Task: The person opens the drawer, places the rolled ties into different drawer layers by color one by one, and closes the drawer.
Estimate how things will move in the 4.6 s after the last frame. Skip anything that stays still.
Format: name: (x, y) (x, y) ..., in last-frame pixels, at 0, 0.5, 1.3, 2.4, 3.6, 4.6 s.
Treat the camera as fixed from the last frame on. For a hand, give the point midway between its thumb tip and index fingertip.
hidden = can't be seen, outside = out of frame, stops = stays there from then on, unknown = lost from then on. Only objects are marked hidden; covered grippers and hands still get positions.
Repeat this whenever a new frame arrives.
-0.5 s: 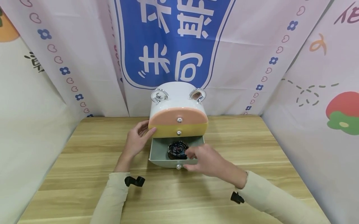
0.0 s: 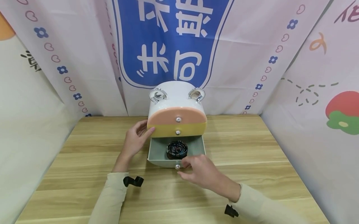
rolled dark patterned tie: (177, 150) (177, 150) (177, 150) (176, 146) (177, 141) hidden
green drawer with silver knob: (177, 159) (177, 159) (177, 159) (178, 154) (178, 146) hidden
right hand: (175, 169) (175, 171) (173, 170) (173, 164) (174, 155) unknown

